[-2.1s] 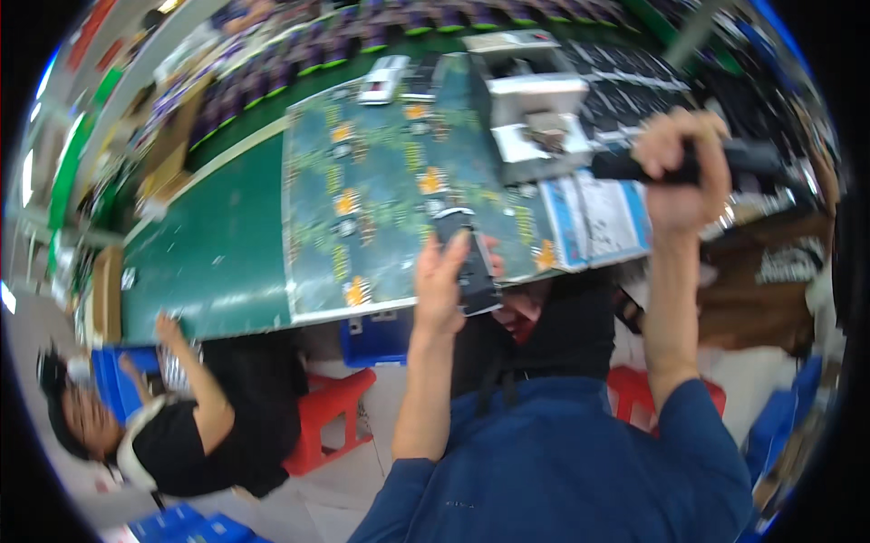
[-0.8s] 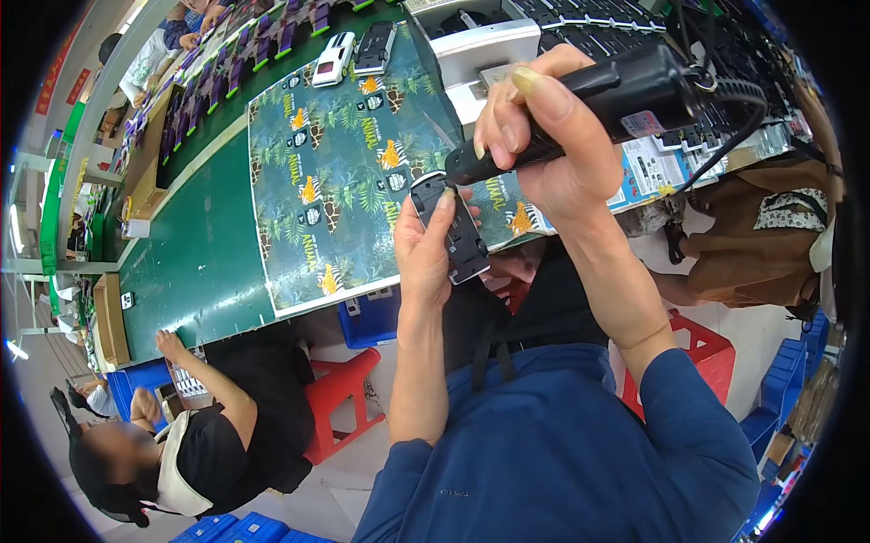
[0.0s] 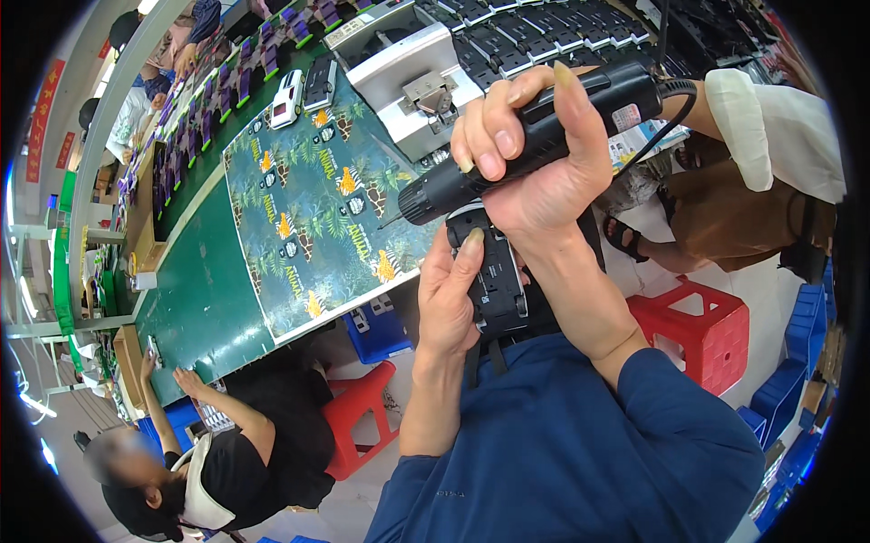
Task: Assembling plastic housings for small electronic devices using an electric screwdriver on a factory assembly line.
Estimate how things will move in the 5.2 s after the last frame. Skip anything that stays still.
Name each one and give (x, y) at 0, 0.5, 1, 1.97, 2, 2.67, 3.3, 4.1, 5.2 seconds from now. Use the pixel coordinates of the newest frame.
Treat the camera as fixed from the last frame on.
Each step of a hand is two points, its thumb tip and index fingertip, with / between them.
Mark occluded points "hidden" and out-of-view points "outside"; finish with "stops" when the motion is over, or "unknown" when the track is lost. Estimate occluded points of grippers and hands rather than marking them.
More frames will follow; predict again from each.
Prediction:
black electric screwdriver: (533, 138) outside hidden hidden hidden hidden (570, 48) (459, 187) (504, 141)
white toy car with black underside: (488, 271) (435, 272) (445, 265) (480, 282) (479, 282) (445, 262) (428, 241) (434, 243) (414, 233)
left hand: (471, 237)/(485, 218) (421, 248)/(427, 236) (440, 243)/(440, 229) (488, 261)/(481, 235) (488, 261)/(481, 234) (442, 240)/(442, 224) (423, 217)/(422, 205) (438, 215)/(432, 201) (396, 211)/(395, 197)
right hand: (583, 88)/(517, 102) outside (542, 18)/(530, 20) (471, 237)/(484, 232) (471, 236)/(484, 232) (568, 45)/(567, 34) (676, 8)/outside (434, 198)/(453, 161) (545, 100)/(535, 109)

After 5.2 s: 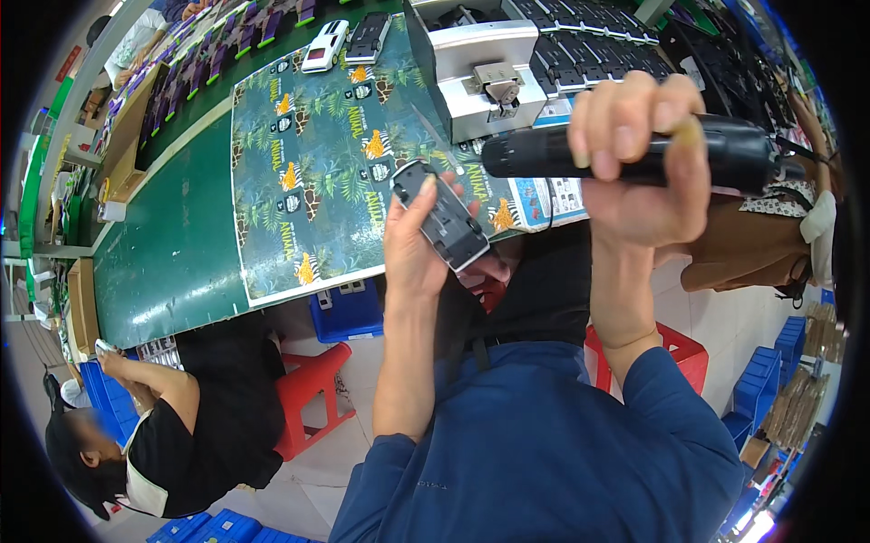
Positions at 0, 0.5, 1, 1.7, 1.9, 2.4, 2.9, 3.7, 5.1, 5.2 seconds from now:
black electric screwdriver: (632, 152) (632, 66) (571, 64) (650, 130) (634, 203) (581, 197) (571, 211) (647, 229) (728, 212) (733, 204)
white toy car with black underside: (440, 216) (434, 218) (435, 215) (434, 214) (435, 214) (435, 214) (437, 214) (298, 185) hidden hidden
white toy car with black underside: hidden hidden hidden hidden hidden hidden hidden hidden (581, 167) (553, 181)
left hand: (429, 189)/(429, 174) (451, 222)/(420, 172) (447, 223)/(433, 175) (451, 231)/(426, 175) (452, 229)/(426, 176) (450, 219)/(433, 178) (441, 204)/(436, 176) (329, 213)/(305, 159) (590, 162)/(570, 140) (568, 173)/(547, 146)
right hand: (681, 135)/(665, 137) (608, 8)/(616, 24) (529, 4)/outside (654, 98)/(620, 87) (637, 219)/(606, 185) (510, 232)/(529, 206) (525, 266)/(532, 227) (692, 240)/(671, 213) (764, 238)/(739, 200) (787, 239)/(762, 195)

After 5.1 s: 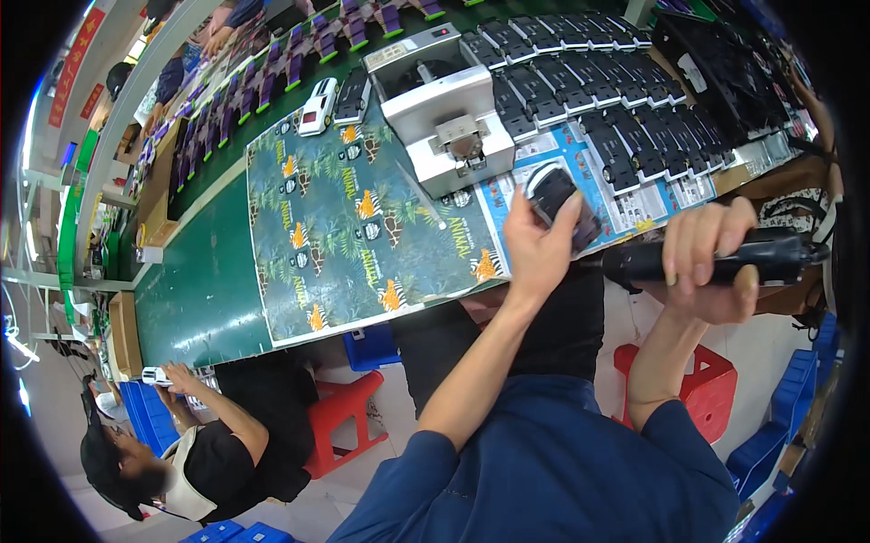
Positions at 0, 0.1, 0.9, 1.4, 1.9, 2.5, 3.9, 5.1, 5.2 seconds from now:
black electric screwdriver: (707, 259) (709, 252) (495, 106) (516, 80) (537, 194) (500, 234) (501, 223) (496, 259) (492, 252)
white toy car with black underside: (563, 206) (529, 227) (440, 256) (442, 246) (460, 242) (440, 259) (444, 259) (423, 239) (424, 236)
left hand: (571, 201)/(550, 178) (542, 218)/(522, 190) (433, 230)/(437, 226) (434, 220)/(440, 219) (455, 217)/(454, 212) (439, 232)/(440, 222) (445, 233)/(442, 222) (438, 247)/(413, 202) (437, 245)/(417, 200)
right hand: (751, 289)/(724, 241) (779, 294)/(750, 235) (477, 66)/(462, 65) (484, 42)/(472, 40) (621, 158)/(573, 137) (567, 208)/(506, 182) (511, 220)/(489, 197) (465, 246)/(467, 248) (456, 246)/(461, 245)

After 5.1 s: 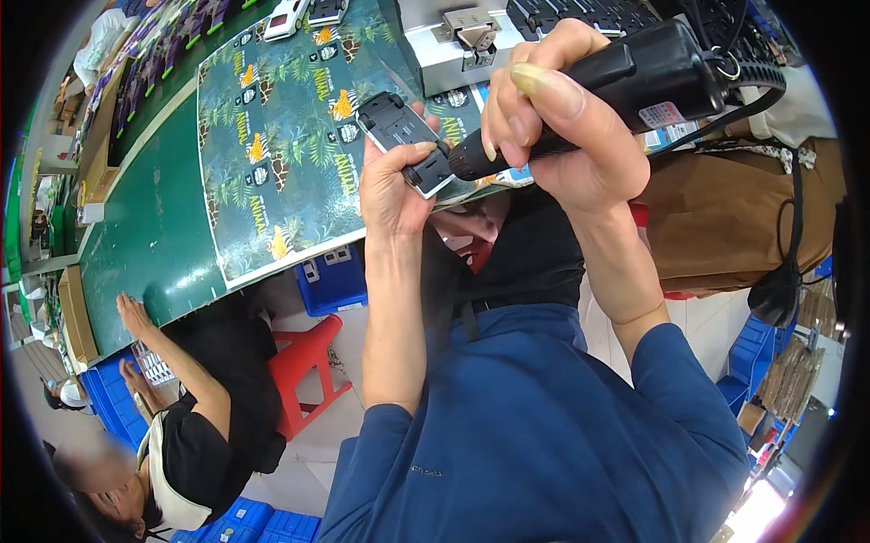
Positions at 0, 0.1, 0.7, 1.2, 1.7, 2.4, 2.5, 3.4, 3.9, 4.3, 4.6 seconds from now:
black electric screwdriver: (585, 106) (573, 100) (542, 114) (544, 130) (640, 148) (734, 209) (743, 214) outside (583, 24) (563, 61) (545, 71)
white toy car with black underside: (406, 144) (408, 141) (418, 134) (426, 146) (266, 151) hidden hidden hidden hidden hidden hidden
white toy car with black underside: hidden hidden hidden hidden (581, 79) (581, 79) (575, 80) (438, 163) (448, 165) stops
left hand: (427, 150)/(395, 104) (425, 148)/(399, 102) (436, 131)/(419, 103) (423, 109)/(423, 111) (304, 185)/(277, 121) (570, 86)/(539, 56) (581, 77)/(532, 46) (435, 139)/(438, 133) (449, 139)/(452, 127) (454, 143)/(453, 128) (453, 149)/(446, 131)
right hand: (548, 86)/(541, 94) (531, 88)/(526, 95) (569, 99)/(549, 94) (568, 122)/(546, 111) (658, 153)/(637, 127) (726, 254)/(721, 214) (741, 264)/(731, 217) outside outside (529, 44)/(516, 45) (457, 94)/(475, 70)

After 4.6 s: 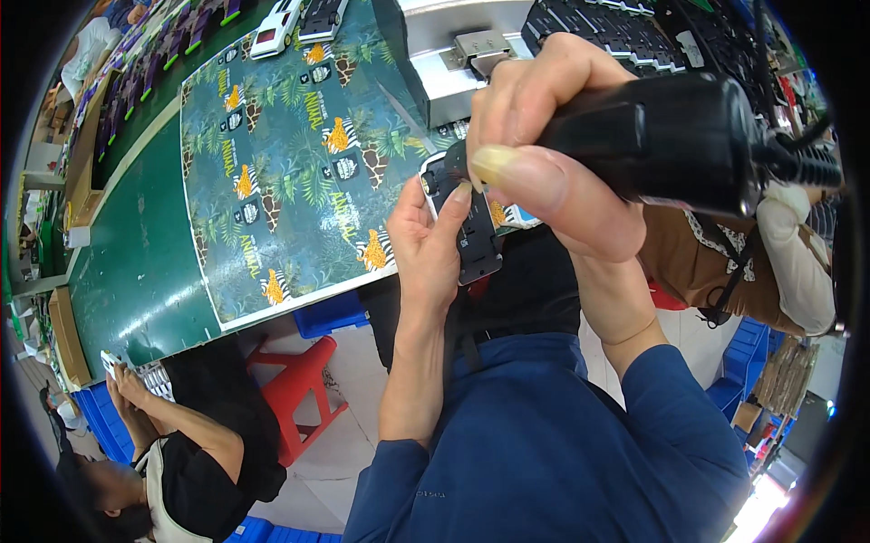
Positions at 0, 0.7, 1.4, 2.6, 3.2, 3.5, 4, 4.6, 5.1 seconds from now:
black electric screwdriver: (598, 143) (667, 135) (623, 55) (612, 242) (657, 248) (648, 206) (725, 254) (765, 282) (695, 73)
white toy car with black underside: (461, 217) (448, 213) (421, 199) (421, 198) (359, 118) (193, 221) hidden hidden hidden
white toy car with black underside: (618, 103) (618, 103) (618, 103) (618, 103) (618, 103) (618, 103) (618, 103) (603, 106) (444, 204)
left hand: (464, 191)/(456, 169) (439, 180)/(440, 167) (439, 205)/(409, 156) (422, 173)/(416, 153) (403, 130)/(357, 97) (250, 236)/(204, 180) (517, 165)/(502, 132) (617, 115)/(596, 93) (445, 179)/(439, 167)
right hand: (493, 160)/(517, 132) (697, 120)/(648, 96) outside/(562, 2) (544, 293)/(554, 239) (708, 281)/(676, 215) (683, 203)/(655, 177) (724, 288)/(709, 245) (767, 317)/(762, 271) (658, 22)/(647, 19)

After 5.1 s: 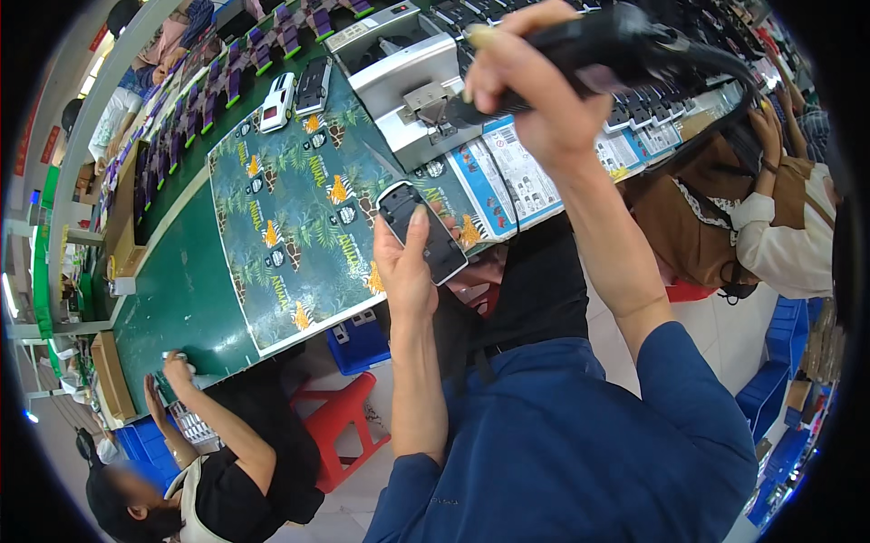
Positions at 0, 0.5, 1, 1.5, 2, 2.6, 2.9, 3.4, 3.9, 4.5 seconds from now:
black electric screwdriver: (551, 68) (431, 47) (478, 135) (465, 162) (483, 168) (460, 49) (500, 180) (446, 229) (477, 226) (574, 188)
white toy car with black underside: (423, 232) (373, 232) (374, 237) (367, 239) (375, 247) (361, 244) (349, 255) (333, 261) (335, 269) (261, 267)
left hand: (420, 211)/(418, 203) (423, 209)/(424, 200) (439, 207)/(436, 195) (441, 213)/(437, 202) (439, 210)/(435, 200) (427, 232)/(401, 194) (417, 225)/(389, 193) (406, 210)/(390, 195) (409, 195)/(402, 186) (276, 223)/(327, 182)
right hand: (497, 44)/(497, 43) (362, 41)/(393, 51) (464, 123)/(446, 122) (428, 189)/(439, 159) (453, 176)/(467, 155) (389, 46)/(415, 49) (520, 162)/(485, 160) (405, 262)/(417, 239) (494, 229)/(480, 207) (633, 184)/(598, 156)

